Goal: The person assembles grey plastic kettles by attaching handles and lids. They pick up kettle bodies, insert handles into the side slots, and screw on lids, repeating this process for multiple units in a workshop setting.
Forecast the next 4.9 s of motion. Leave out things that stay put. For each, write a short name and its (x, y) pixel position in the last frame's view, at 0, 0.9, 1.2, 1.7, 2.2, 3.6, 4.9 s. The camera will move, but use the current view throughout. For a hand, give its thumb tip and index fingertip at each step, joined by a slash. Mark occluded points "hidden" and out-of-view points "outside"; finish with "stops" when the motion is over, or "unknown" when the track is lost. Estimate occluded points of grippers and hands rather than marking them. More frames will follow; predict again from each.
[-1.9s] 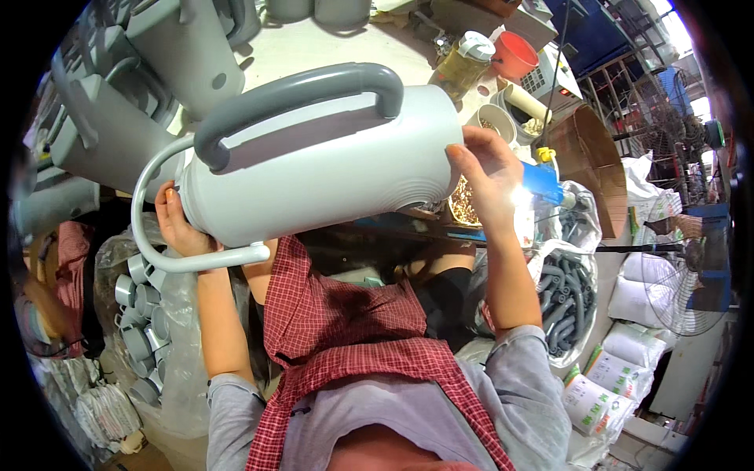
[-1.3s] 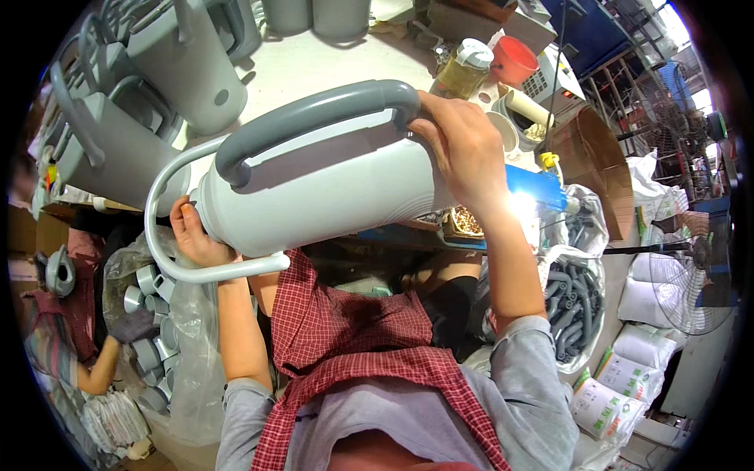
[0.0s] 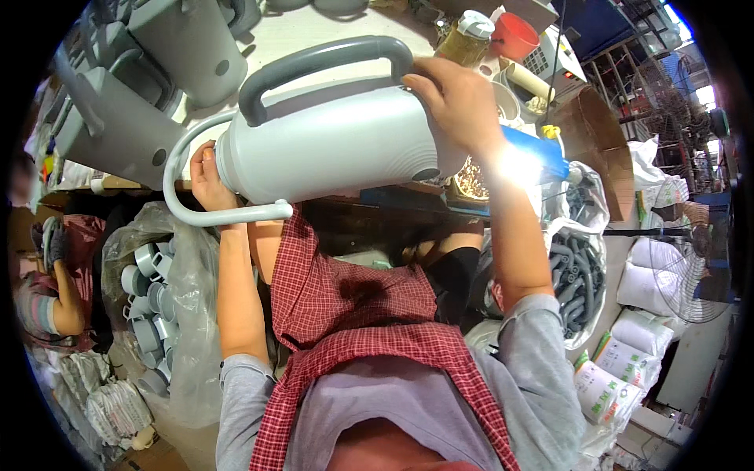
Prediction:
grey plastic kettle with dark side handle: (330, 144) (222, 188) (234, 235) (281, 243) (243, 241) (274, 220) (285, 213)
left hand: (205, 150)/(211, 141) (125, 229)/(114, 216) (76, 275)/(78, 256) (100, 235)/(106, 219) (117, 287)/(122, 273) (140, 279)/(143, 264) (147, 267)/(150, 252)
right hand: (409, 74)/(414, 58) (404, 189)/(386, 174) (349, 191)/(317, 189) (395, 247)/(381, 236) (457, 195)/(441, 189) (400, 96)/(414, 89) (420, 98)/(410, 77)

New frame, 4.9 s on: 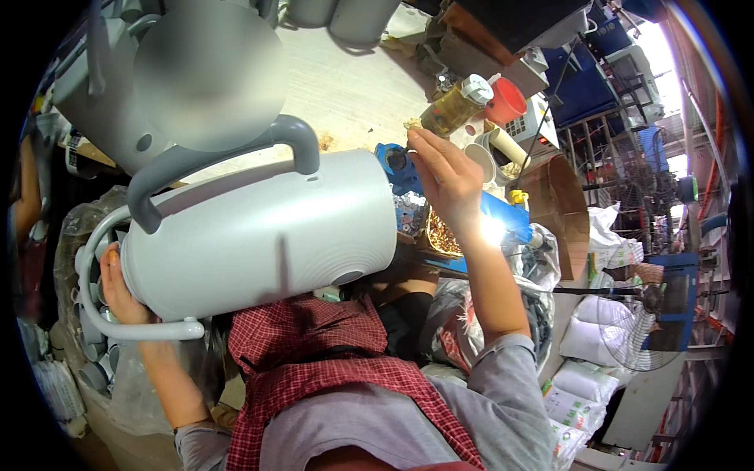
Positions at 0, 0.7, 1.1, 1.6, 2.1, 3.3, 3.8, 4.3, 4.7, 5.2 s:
grey plastic kettle with dark side handle: (259, 235) (332, 171) (329, 166) (318, 173) (329, 174) (229, 136) (267, 232) (340, 306) (288, 291) (114, 248)
round grey screw-on base lid: hidden hidden hidden hidden hidden (492, 410) (469, 407) (529, 380) (508, 389) (261, 153)
left hand: (110, 259)/(116, 244) (166, 178)/(170, 167) (168, 161)/(174, 152) (170, 154)/(177, 144) (178, 142)/(188, 129) (124, 158)/(132, 141) (148, 211)/(157, 197) (183, 241)/(193, 228) (123, 270)/(128, 259) unknown
right hand: (417, 155)/(415, 135) (448, 196)/(452, 177) (445, 194)/(449, 177) (448, 155)/(456, 124) (411, 125)/(409, 101) (483, 322)/(485, 313) (454, 401)/(473, 411) (452, 368)/(506, 328) (426, 367)/(468, 299) (283, 126)/(275, 127)

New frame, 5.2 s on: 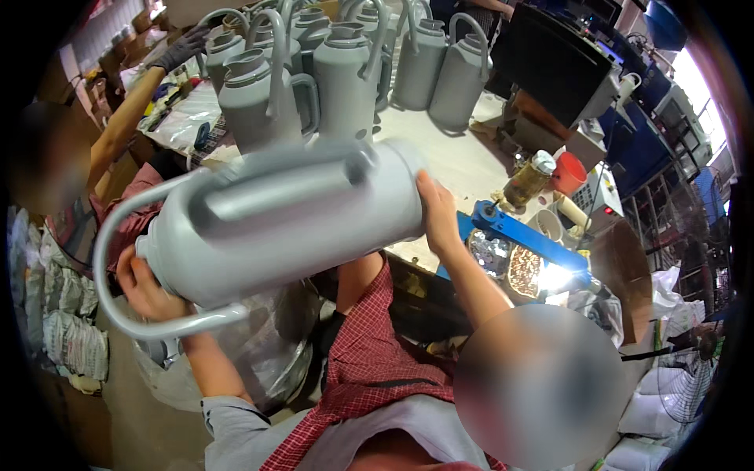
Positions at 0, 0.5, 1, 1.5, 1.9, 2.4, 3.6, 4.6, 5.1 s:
grey plastic kettle with dark side handle: (283, 224) (314, 118) (318, 110) hidden hidden hidden hidden hidden hidden
grey plastic kettle body: (458, 85) (458, 85) (450, 100) (408, 308) (423, 320) (397, 312) (379, 338) (367, 315) (361, 285)
round grey screw-on base lid: (406, 188) (333, 172) (326, 176) hidden hidden hidden hidden hidden hidden
left hand: (135, 261)/(132, 248) (307, 60)/(316, 49) (274, 33)/(273, 24) (363, 170)/(385, 188) (388, 233)/(394, 251) (354, 263)/(331, 260) (275, 287)/(284, 294) (244, 273)/(248, 259) (236, 273)/(231, 258)
right hand: (417, 176)/(404, 180) (456, 70)/(470, 61) (482, 40)/(481, 22) (445, 192)/(449, 162) (527, 277)/(530, 275) (527, 272)/(529, 266) (497, 207)/(501, 194) (495, 266)/(492, 261) (502, 207)/(498, 196)

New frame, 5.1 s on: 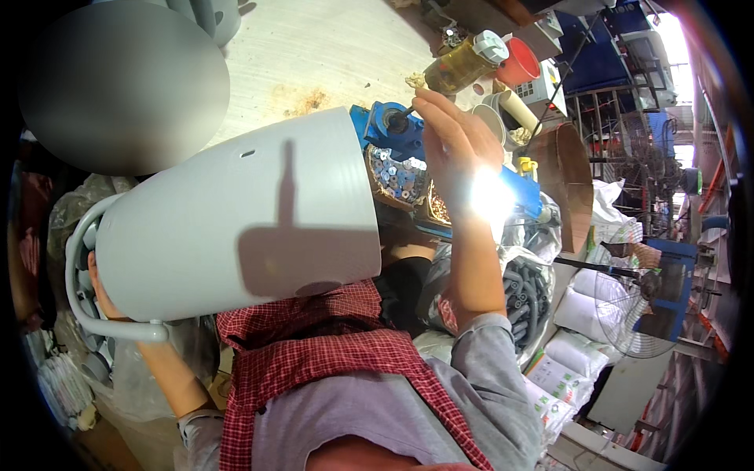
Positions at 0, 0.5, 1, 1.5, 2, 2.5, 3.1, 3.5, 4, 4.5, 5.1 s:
grey plastic kettle body: (247, 218) (262, 154) (432, 140) (437, 144) (432, 148) (395, 147) (427, 149) (412, 140) (404, 133) (390, 130) (389, 132)
dark grey curved side handle: hidden hidden hidden hidden hidden hidden (551, 236) (489, 149) (466, 101) (452, 104) (453, 107)
left hand: (105, 273)/(97, 254) (102, 228)/(99, 207) (306, 122)/(286, 90) (303, 123)/(286, 95) (276, 95)/(272, 80) (284, 97)/(280, 74) (293, 111)/(288, 86) (319, 119)/(317, 91) (321, 119)/(323, 92) (318, 122)/(325, 93) (325, 117)/(335, 95)
right hand: (430, 119)/(424, 105) (430, 142)/(422, 121) (537, 208)/(529, 200) (535, 205)/(528, 201) (498, 204)/(501, 198) (496, 281)/(501, 271) (555, 242)/(569, 224) (515, 159)/(492, 147) (465, 120)/(453, 73) (453, 117)/(436, 81) (455, 123)/(435, 87)

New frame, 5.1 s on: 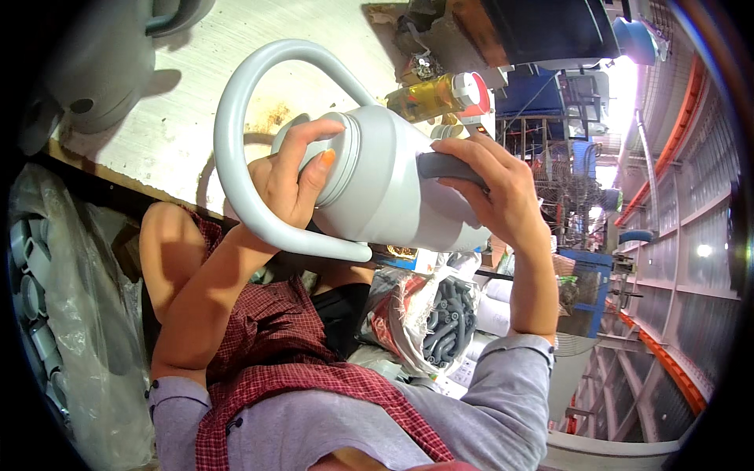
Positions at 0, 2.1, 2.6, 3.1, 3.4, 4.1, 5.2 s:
grey plastic kettle body: (389, 183) (172, 176) (176, 180) (180, 183) (195, 184) (301, 199) (305, 183)
dark grey curved side handle: (454, 167) hidden hidden (77, 56) (106, 51) (302, 64) (328, 56)
left hand: (319, 153)/(331, 127) (36, 315)/(29, 283) (42, 314)/(28, 290) (37, 310)/(29, 279) (33, 291)/(26, 265) (49, 215)/(49, 185) (87, 137)/(104, 108)
right hand: (450, 180)/(444, 146) (406, 140)/(410, 146) (400, 181)/(408, 170) (354, 207)/(355, 199) (426, 193)/(439, 184) (437, 201)/(439, 191) (442, 142)/(435, 107)

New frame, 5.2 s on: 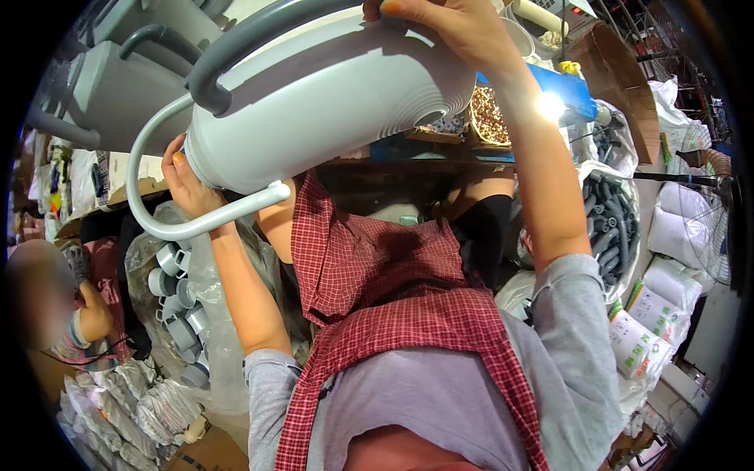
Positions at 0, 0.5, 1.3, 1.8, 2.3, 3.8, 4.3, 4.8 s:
grey plastic kettle with dark side handle: (124, 100) (124, 100) (124, 100) (124, 100) (124, 100) (124, 100) (124, 100) (125, 116)
grey plastic kettle body: (324, 106) (330, 112) (323, 114) (329, 106) (248, 178) (293, 262) (115, 325) (177, 60)
round grey screw-on base lid: hidden hidden hidden hidden hidden (187, 160) (175, 164) (165, 169)
dark grey curved side handle: (265, 26) (254, 33) (266, 32) outside (132, 135) (232, 227) (192, 257) (246, 30)
round grey screw-on base lid: hidden hidden hidden (567, 361) (554, 342) (489, 279) (239, 199) (159, 171)
left hand: (175, 159)/(180, 141) (179, 162)/(185, 144) (174, 170)/(178, 150) (206, 152)/(207, 129) (245, 163)/(250, 144) (160, 337)/(154, 321) unknown
right hand: (385, 6)/outside (383, 10)/outside (389, 22)/outside (422, 48)/(427, 10) (525, 352)/(541, 332) (466, 235)/(448, 172) (226, 283)/(184, 214) (219, 52)/(239, 49)

